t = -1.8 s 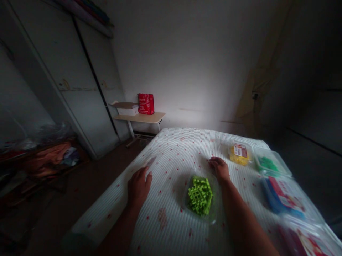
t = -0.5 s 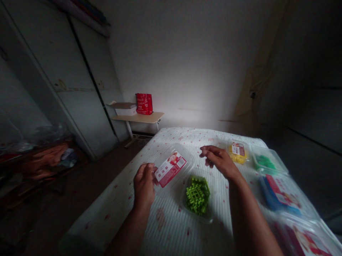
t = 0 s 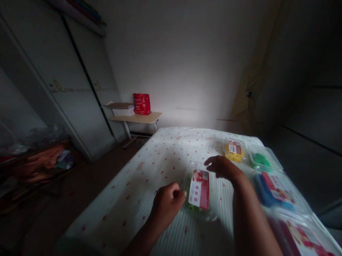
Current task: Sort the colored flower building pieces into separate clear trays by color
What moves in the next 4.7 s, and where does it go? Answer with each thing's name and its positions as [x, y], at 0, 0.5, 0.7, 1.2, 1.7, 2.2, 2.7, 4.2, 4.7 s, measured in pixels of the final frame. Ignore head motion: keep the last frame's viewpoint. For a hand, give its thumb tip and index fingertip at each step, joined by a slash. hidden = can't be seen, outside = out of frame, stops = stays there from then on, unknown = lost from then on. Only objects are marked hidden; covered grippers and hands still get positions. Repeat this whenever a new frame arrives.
clear tray of lime-green pieces: [197, 195] [197, 195] [197, 195] [194, 183] [194, 179] [194, 180] [191, 174] [189, 166] [193, 166]
clear labeled lid of the lime-green tray: [199, 189] [197, 191] [196, 191] [194, 180] [194, 176] [194, 177] [190, 171] [189, 163] [193, 163]
left hand: [184, 193]/[178, 200] [182, 194]/[181, 192] [184, 181]/[182, 186] [188, 161]/[182, 167] [185, 161]/[180, 166] [184, 161]/[180, 165] [179, 158]/[176, 164] [180, 165]/[178, 167] [185, 165]/[184, 166]
right hand: [209, 170]/[206, 168] [208, 176]/[211, 176] [209, 177]/[211, 177] [203, 164]/[205, 166] [200, 159]/[201, 163] [198, 160]/[201, 163] [197, 158]/[198, 164] [196, 161]/[201, 163] [225, 132]/[230, 132]

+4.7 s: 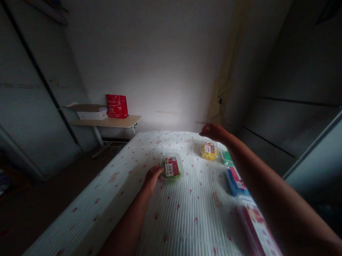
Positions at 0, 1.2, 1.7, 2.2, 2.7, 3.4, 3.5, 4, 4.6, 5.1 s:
clear tray of lime-green pieces: [172, 170] [215, 171] [214, 172] [214, 172] [214, 172] [214, 172] [214, 172] [214, 172] [214, 169] [175, 166]
clear labeled lid of the lime-green tray: [172, 166] [215, 168] [215, 169] [215, 169] [215, 169] [215, 169] [215, 169] [215, 169] [214, 166] [175, 164]
clear tray for red pieces: [257, 229] [257, 229] [213, 210] [178, 196] [156, 177] [146, 171] [145, 172] [129, 179] [111, 194] [110, 194]
clear labeled lid of the red tray: [261, 228] [261, 228] [215, 207] [178, 191] [156, 173] [147, 167] [146, 167] [130, 174] [110, 189] [108, 189]
bunch of red building pieces: [255, 230] [255, 230] [212, 212] [178, 198] [155, 179] [145, 173] [144, 174] [129, 180] [112, 196] [110, 196]
left hand: [164, 169]/[163, 171] [205, 165]/[201, 171] [218, 216]/[217, 212] [164, 188]/[167, 185] [149, 178]/[151, 175] [135, 174]/[142, 168] [134, 173]/[141, 168] [120, 178]/[123, 173] [94, 195]/[95, 187] [90, 196]/[91, 189]
right hand: [200, 135]/[204, 135] [259, 186]/[254, 185] unknown

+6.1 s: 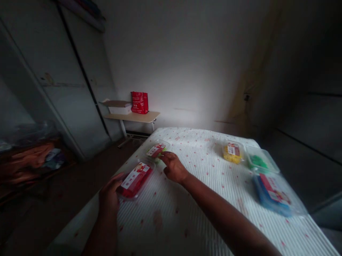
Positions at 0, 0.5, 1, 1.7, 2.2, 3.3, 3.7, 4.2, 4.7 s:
clear lidded tray of blue pieces: [275, 193] [275, 193] [260, 193] [175, 137] [172, 137] stops
clear lidded tray of yellow pieces: [232, 152] [232, 152] [232, 152] [232, 152] [232, 152] [188, 148] [182, 147] stops
clear tray of emerald-green pieces: [260, 161] [260, 161] [260, 161] [260, 161] [260, 161] [260, 161] [260, 161] [258, 160] [221, 173]
right hand: [166, 169]/[157, 158] [284, 211]/[276, 193] [273, 218]/[263, 199] [178, 144]/[175, 138] [193, 146]/[190, 140] [181, 154]/[180, 153] [181, 155]/[182, 152] [264, 169]/[260, 163] [231, 190]/[222, 181]

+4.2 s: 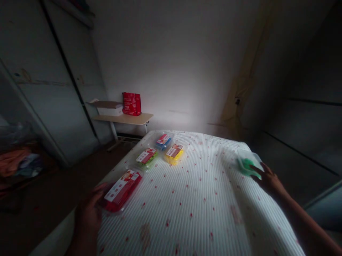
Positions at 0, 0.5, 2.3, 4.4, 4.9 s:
clear tray for red pieces: [122, 192] [123, 191] hidden [203, 181] [202, 181]
clear labeled lid of the red tray: [120, 188] [121, 187] hidden [204, 177] [204, 177]
clear tray of emerald-green pieces: [249, 164] [213, 180] [160, 181] stops
bunch of red building pieces: [123, 194] [125, 193] hidden [198, 182] [197, 183]
right hand: [255, 173]/[251, 168] [223, 198]/[215, 188] [235, 201]/[226, 191] [203, 196]/[196, 191] [207, 192]/[203, 190]

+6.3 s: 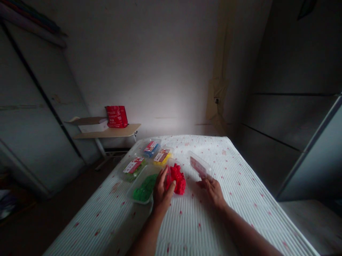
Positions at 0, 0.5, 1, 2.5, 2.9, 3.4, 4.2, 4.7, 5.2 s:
clear tray for red pieces: [174, 179] [177, 175] [177, 170] [171, 163] [175, 168] [185, 168] [230, 159] [226, 159] [226, 159]
clear labeled lid of the red tray: [199, 166] [199, 169] [201, 168] [200, 168] [194, 172] [194, 172] [194, 172] [192, 171] [181, 179]
bunch of red building pieces: [175, 179] [182, 179] [191, 187] [192, 192] stops
left hand: [175, 182]/[169, 169] [184, 183]/[176, 168] [182, 185]/[179, 170] [175, 181]/[163, 168] [169, 179]/[158, 167] [173, 181]/[167, 168] [178, 175]/[181, 169] [182, 180]/[186, 173] [162, 183]/[162, 168]
right hand: [204, 177]/[199, 183] [202, 179]/[200, 184] [204, 177]/[199, 176] [207, 180]/[206, 171] [207, 182]/[203, 170] [198, 184]/[194, 178] [234, 170]/[234, 160] [205, 176]/[200, 174] [202, 179]/[200, 182]

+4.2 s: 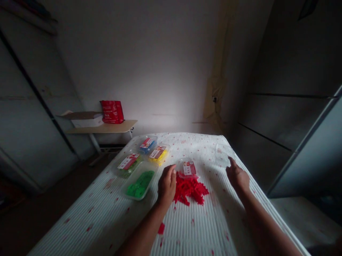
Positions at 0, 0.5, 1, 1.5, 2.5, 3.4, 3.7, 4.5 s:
clear labeled lid of the red tray: [188, 169] [187, 168] [175, 176] [94, 201] [141, 195] [142, 191] stops
clear tray of emerald-green pieces: [140, 182] [140, 182] [140, 182] [140, 182] [166, 178] [171, 179] stops
left hand: [173, 172]/[176, 166] [176, 176]/[181, 170] [156, 179]/[157, 164] [75, 210]/[75, 206] [125, 197]/[127, 192] [162, 172]/[175, 174] [169, 174]/[164, 168] [170, 176]/[164, 167]
right hand: [228, 168]/[228, 158] [200, 173]/[195, 171] [196, 176]/[194, 179] [154, 201]/[150, 193] [182, 193]/[174, 188] [189, 193]/[183, 184] [184, 195]/[185, 188] [186, 193]/[187, 196]

